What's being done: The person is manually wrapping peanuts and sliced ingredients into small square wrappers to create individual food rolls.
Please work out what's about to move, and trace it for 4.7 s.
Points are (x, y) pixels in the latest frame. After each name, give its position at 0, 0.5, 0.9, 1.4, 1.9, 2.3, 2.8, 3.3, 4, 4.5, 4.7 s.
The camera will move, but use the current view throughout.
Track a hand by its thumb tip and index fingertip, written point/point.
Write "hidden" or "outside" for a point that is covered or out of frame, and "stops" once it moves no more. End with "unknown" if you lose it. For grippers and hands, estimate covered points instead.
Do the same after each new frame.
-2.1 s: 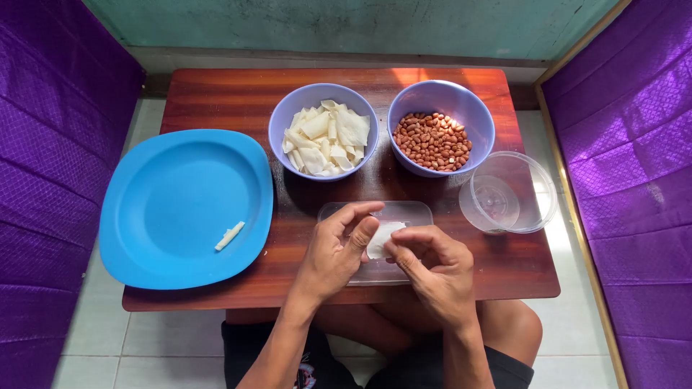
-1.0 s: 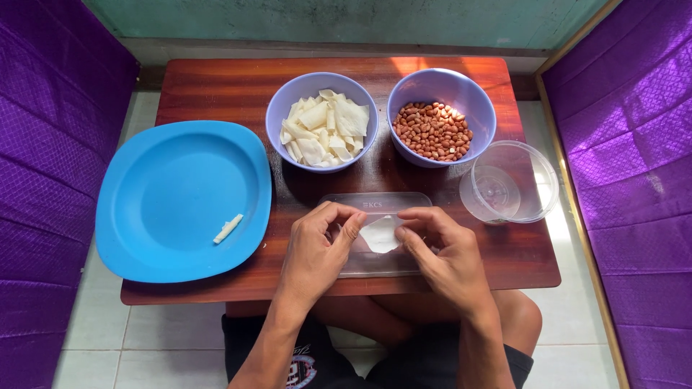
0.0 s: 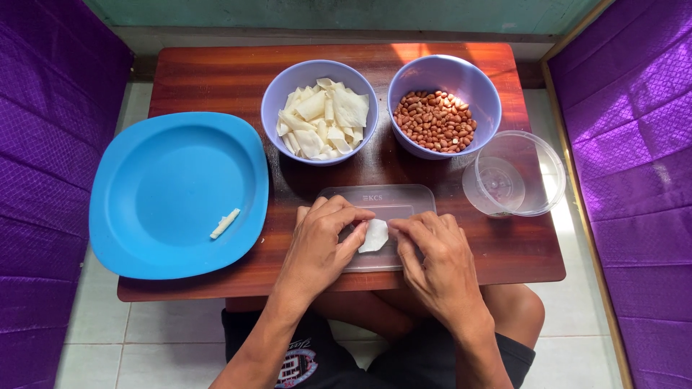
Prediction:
left hand: (367, 228)/(374, 218) (366, 222)/(366, 210) (363, 236)/(364, 226) (367, 237)/(366, 223) (382, 206)/(384, 190) (399, 118)/(408, 110) (400, 122)/(407, 115) (378, 236)/(384, 231) (369, 245)/(370, 245) (371, 245)/(370, 244) (374, 247)/(375, 236)
right hand: (396, 240)/(391, 225) (384, 242)/(386, 225) (390, 237)/(388, 226) (390, 238)/(390, 226) (409, 218)/(409, 202) (429, 125)/(427, 122) (413, 129)/(418, 130) (393, 233)/(390, 230) (386, 244)/(376, 236) stops

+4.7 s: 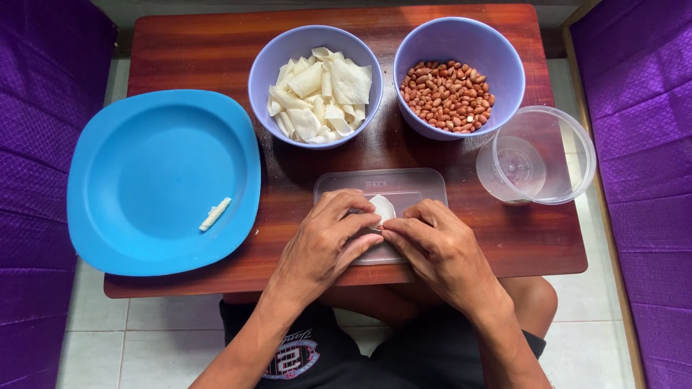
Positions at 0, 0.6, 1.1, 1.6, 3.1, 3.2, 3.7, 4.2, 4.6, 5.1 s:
small white square wrapper: (382, 211) (379, 209) (377, 210) (375, 209) (373, 210) (373, 207) (372, 204) (373, 208) (369, 204) (363, 206)
left hand: (378, 236)/(378, 224) (377, 232)/(376, 227) (377, 230)/(376, 227) (376, 227)/(373, 226) (377, 223)/(374, 214) (375, 221)/(374, 217) (374, 218)/(370, 218) (373, 217)/(367, 216) (371, 216)/(366, 215) (368, 209)/(365, 201)
right hand: (391, 232)/(385, 226) (390, 237)/(385, 222) (387, 226)/(389, 231) (388, 228)/(381, 226) (385, 218)/(385, 215) (383, 216)/(388, 215) (385, 213)/(380, 211) (386, 214)/(381, 207) (382, 209)/(385, 213) (381, 205)/(382, 211)

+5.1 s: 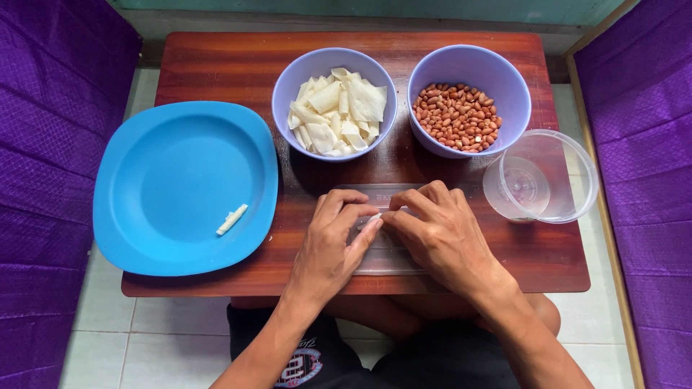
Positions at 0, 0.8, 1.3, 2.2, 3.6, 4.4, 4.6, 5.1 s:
small white square wrapper: (375, 218) (408, 220) (395, 208) (390, 227) (444, 211) (413, 224) (408, 218) (407, 223)
left hand: (380, 220)/(377, 214) (405, 228)/(413, 210) (403, 217)/(396, 216) (408, 244)/(402, 222) (433, 222)/(431, 227) (410, 218)/(411, 216) (416, 233)/(415, 208) (407, 229)/(408, 224)
right hand: (393, 218)/(393, 224) (408, 220)/(404, 239) (404, 221)/(395, 208) (400, 235)/(389, 241) (449, 213)/(433, 215) (420, 232)/(412, 228) stops

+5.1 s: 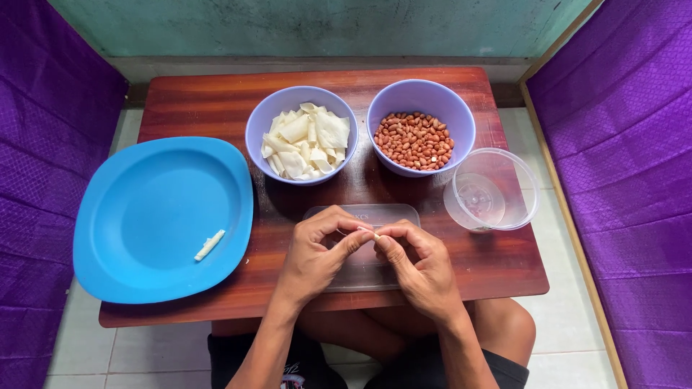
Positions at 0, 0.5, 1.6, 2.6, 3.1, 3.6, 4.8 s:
small white square wrapper: (371, 233) (370, 230) (384, 223) (193, 233) stops
left hand: (370, 238)/(371, 234) (374, 243)/(376, 237) (390, 236)/(388, 236) (190, 236)/(193, 226) (181, 236)/(191, 233) (183, 234)/(195, 234) (181, 230)/(193, 233)
right hand: (380, 243)/(372, 241) (381, 244)/(375, 233) (394, 260)/(398, 240) (205, 225)/(202, 226) (199, 225)/(211, 226) (201, 225)/(218, 225) (206, 226)/(205, 221)

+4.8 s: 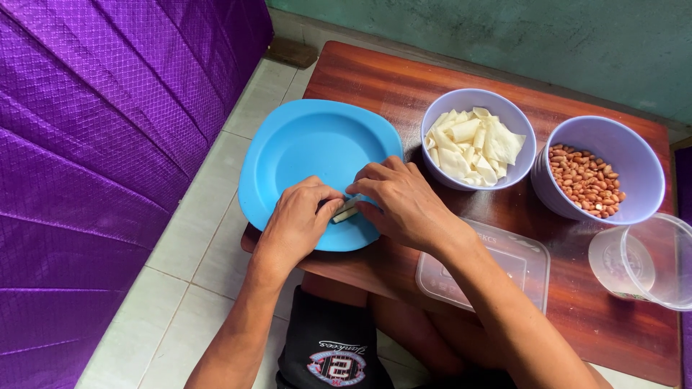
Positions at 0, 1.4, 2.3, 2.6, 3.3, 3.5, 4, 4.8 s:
small white square wrapper: hidden (509, 173) (522, 246) (522, 251) (515, 251) (516, 256) (525, 254) (512, 269)
left hand: (336, 200)/(343, 207) (490, 172)/(502, 165) (514, 251)/(518, 215) (512, 254)/(509, 244) (502, 258)/(504, 227) (508, 257)/(516, 232) (511, 264)/(521, 256) (509, 266)/(523, 255)
right hand: (361, 206)/(359, 199) (524, 186)/(521, 179) (534, 263)/(552, 244) (533, 270)/(536, 249) (526, 265)/(539, 248) (523, 265)/(538, 239) (531, 276)/(529, 259) (520, 275)/(517, 266)

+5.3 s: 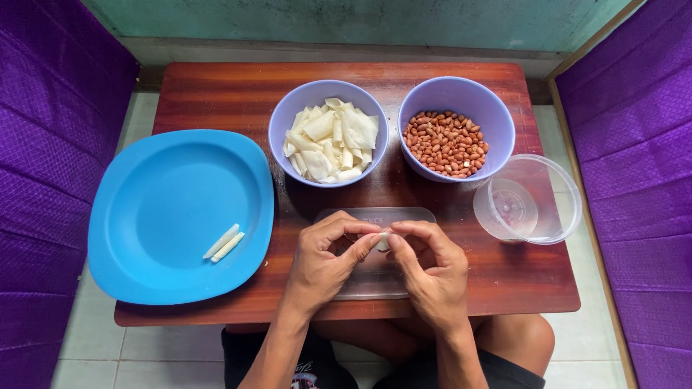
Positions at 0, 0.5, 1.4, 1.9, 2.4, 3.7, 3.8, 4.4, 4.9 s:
left hand: (379, 243)/(380, 234) (375, 236)/(381, 234) (377, 240)/(383, 221) (377, 240)/(381, 225) (372, 236)/(380, 231) (385, 258)/(379, 228) (380, 251)/(383, 239) (377, 246)/(378, 234) (376, 242)/(374, 243)

